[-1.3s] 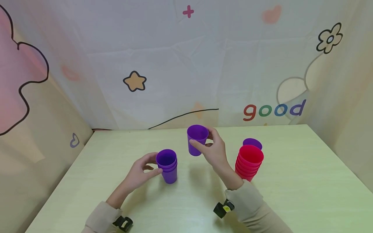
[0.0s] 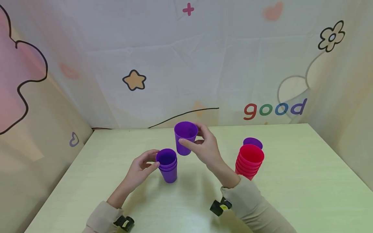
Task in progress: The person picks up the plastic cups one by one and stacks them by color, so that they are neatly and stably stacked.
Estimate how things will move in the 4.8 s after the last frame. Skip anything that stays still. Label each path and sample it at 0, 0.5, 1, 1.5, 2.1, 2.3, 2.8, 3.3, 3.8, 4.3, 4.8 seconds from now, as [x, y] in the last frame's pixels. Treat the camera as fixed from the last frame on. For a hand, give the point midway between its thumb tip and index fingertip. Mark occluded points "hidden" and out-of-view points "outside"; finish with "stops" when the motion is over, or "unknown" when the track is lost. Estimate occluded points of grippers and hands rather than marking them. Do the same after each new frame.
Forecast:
purple plastic cup: [185, 138] [178, 137] [171, 141] [168, 145] [166, 149] [165, 152] [167, 159] stops
right hand: [188, 131] [180, 130] [173, 134] [170, 138] [168, 143] [168, 145] [169, 153] [170, 153] [174, 149] [184, 150] [207, 149]

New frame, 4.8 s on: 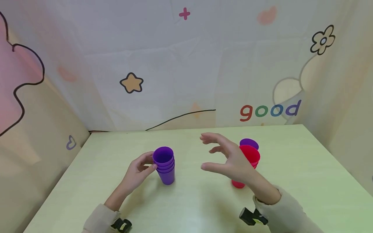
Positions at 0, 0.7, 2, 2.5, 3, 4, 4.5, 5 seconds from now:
stack of red cups: [247, 163] [247, 163] [244, 166] [240, 164] [230, 158] [218, 148] stops
right hand: [203, 147] [242, 142] [243, 157] [239, 155] [230, 150] [218, 140] [235, 137] [244, 141]

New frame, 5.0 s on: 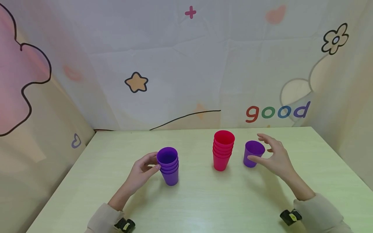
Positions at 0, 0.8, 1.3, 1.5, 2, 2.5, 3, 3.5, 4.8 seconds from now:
purple plastic cup: [253, 153] [252, 154] [252, 154] [252, 155] [250, 160] [244, 162] [239, 162] [232, 160] [204, 142]
right hand: [250, 143] [251, 146] [252, 147] [252, 147] [251, 151] [246, 152] [241, 152] [234, 150] [209, 137]

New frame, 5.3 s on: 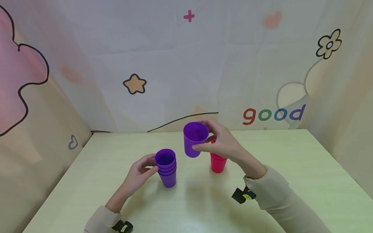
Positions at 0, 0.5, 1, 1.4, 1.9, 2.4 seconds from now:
purple plastic cup: [195, 139] [183, 139] [173, 141] [166, 145] [164, 152] [165, 157]
right hand: [196, 134] [184, 134] [175, 135] [168, 140] [166, 147] [167, 152]

